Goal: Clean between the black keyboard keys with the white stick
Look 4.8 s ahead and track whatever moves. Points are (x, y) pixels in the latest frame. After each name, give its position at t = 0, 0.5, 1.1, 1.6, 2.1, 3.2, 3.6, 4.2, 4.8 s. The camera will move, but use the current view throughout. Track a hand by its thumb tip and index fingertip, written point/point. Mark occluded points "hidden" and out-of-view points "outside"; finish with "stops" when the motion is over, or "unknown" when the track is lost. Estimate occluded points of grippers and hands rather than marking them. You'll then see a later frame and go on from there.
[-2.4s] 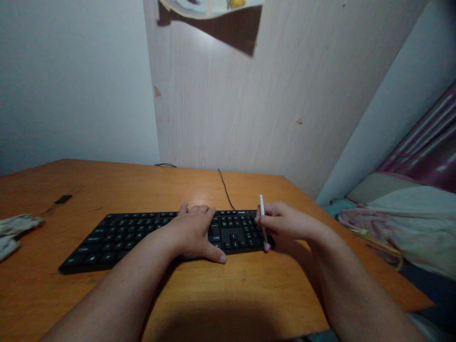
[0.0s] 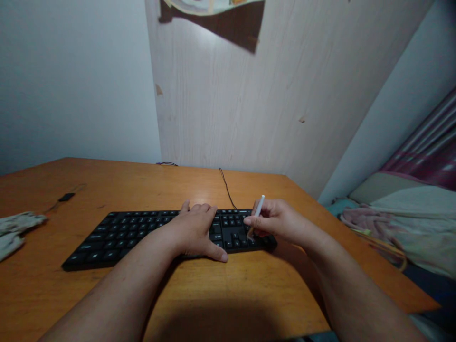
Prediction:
white stick brush with pink bristles: (256, 217) (265, 206) (268, 207) (265, 211) (253, 212) (255, 209) (268, 205) (256, 205) (273, 199)
right hand: (246, 223)/(252, 226) (255, 204)/(259, 210) (260, 211)/(265, 218) (258, 212)/(264, 219) (246, 211)/(250, 219) (248, 208)/(252, 215) (262, 202)/(267, 210) (251, 202)/(253, 212) (268, 196)/(271, 203)

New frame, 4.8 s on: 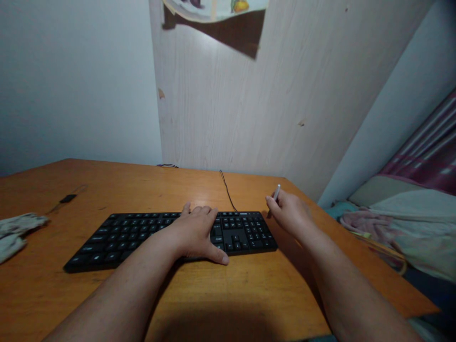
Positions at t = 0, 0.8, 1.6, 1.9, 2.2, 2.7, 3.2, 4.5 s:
white stick brush with pink bristles: (274, 201) (274, 199) (253, 208) (255, 205) (254, 213) (255, 227) (247, 210) (248, 216)
right hand: (269, 199)/(271, 206) (268, 196)/(271, 204) (247, 209)/(247, 215) (249, 205)/(249, 213) (248, 215)/(248, 222) (250, 224)/(252, 233) (242, 211)/(238, 212) (243, 213)/(244, 224)

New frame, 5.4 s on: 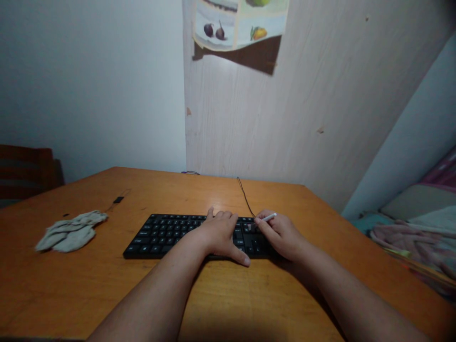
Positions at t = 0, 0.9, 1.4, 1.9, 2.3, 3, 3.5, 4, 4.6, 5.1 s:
white stick brush with pink bristles: (262, 220) (261, 217) (262, 231) (263, 218) (261, 223) (262, 223) (258, 223) (260, 216) (250, 196) (248, 210)
left hand: (249, 267)/(241, 223) (249, 267)/(242, 222) (250, 269)/(241, 224) (249, 226)/(239, 215) (242, 212)/(239, 209) unknown
right hand: (258, 221)/(257, 228) (257, 218)/(252, 218) (257, 232)/(257, 242) (256, 219)/(254, 226) (255, 223)/(253, 230) (257, 221)/(256, 229) (255, 221)/(253, 232) (250, 219)/(254, 231) (242, 196)/(242, 206) (238, 210)/(242, 217)

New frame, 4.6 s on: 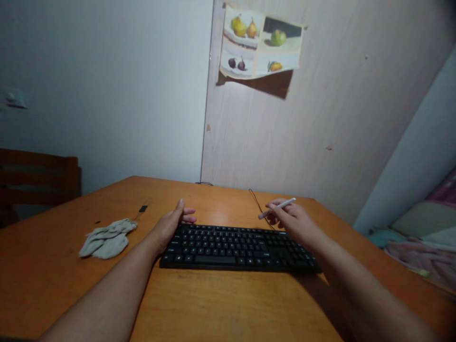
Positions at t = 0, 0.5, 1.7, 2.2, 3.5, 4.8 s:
white stick brush with pink bristles: (277, 208) (273, 221) (276, 223) (277, 223) (277, 223) (265, 227)
left hand: (184, 201)/(195, 213) (188, 202)/(195, 214) (189, 201)/(197, 215) (189, 201)/(197, 214) (190, 203)/(197, 215) (203, 208)/(206, 212)
right hand: (270, 207)/(268, 217) (264, 221)/(266, 228) (266, 226)/(269, 233) (267, 225)/(269, 231) (266, 222)/(267, 228) (257, 228)/(256, 232)

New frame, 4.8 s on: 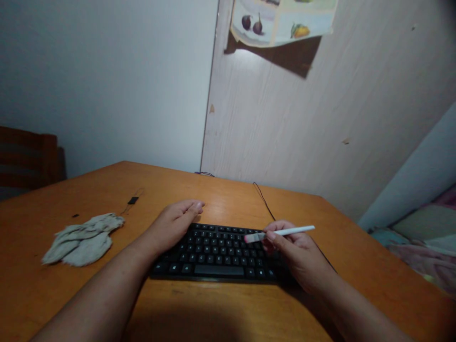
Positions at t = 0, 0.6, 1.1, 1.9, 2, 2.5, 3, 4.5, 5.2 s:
white stick brush with pink bristles: (279, 233) (265, 242) (282, 225) (267, 233) (266, 233) (264, 237) (263, 237) (264, 236) (282, 221)
left hand: (204, 205)/(207, 209) (241, 246)/(238, 264) (228, 233)/(222, 254) (240, 250)/(244, 239) (237, 246)/(243, 242) (244, 249)/(247, 251) (242, 244)/(231, 263) (242, 246)/(239, 261) (221, 219)/(219, 237)
right hand: (270, 234)/(267, 237) (255, 246)/(250, 242) (275, 225)/(272, 228) (259, 235)/(255, 231) (258, 235)/(254, 232) (254, 238)/(250, 245) (255, 238)/(249, 247) (256, 237)/(252, 240) (278, 219)/(274, 221)

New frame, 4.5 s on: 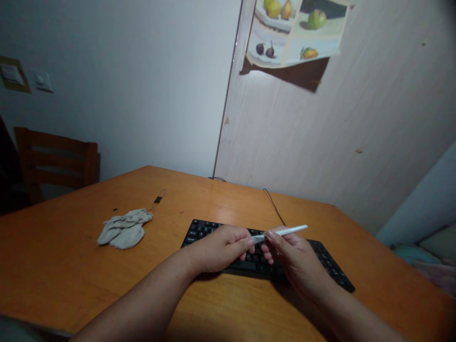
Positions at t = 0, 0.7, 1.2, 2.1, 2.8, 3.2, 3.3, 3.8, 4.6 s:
white stick brush with pink bristles: (276, 235) (293, 222) (287, 226) (280, 232) (279, 233) (283, 231) (278, 233) (276, 234) (277, 210)
left hand: (256, 242)/(253, 256) (238, 217)/(235, 234) (216, 202)/(210, 204) (212, 203)/(207, 210) stops
right hand: (269, 234)/(264, 238) (289, 220)/(285, 222) (277, 226)/(276, 229) (271, 233)/(271, 240) (271, 234)/(271, 240) (272, 233)/(271, 239) (270, 234)/(268, 238) (267, 236)/(266, 242) (268, 211)/(269, 216)

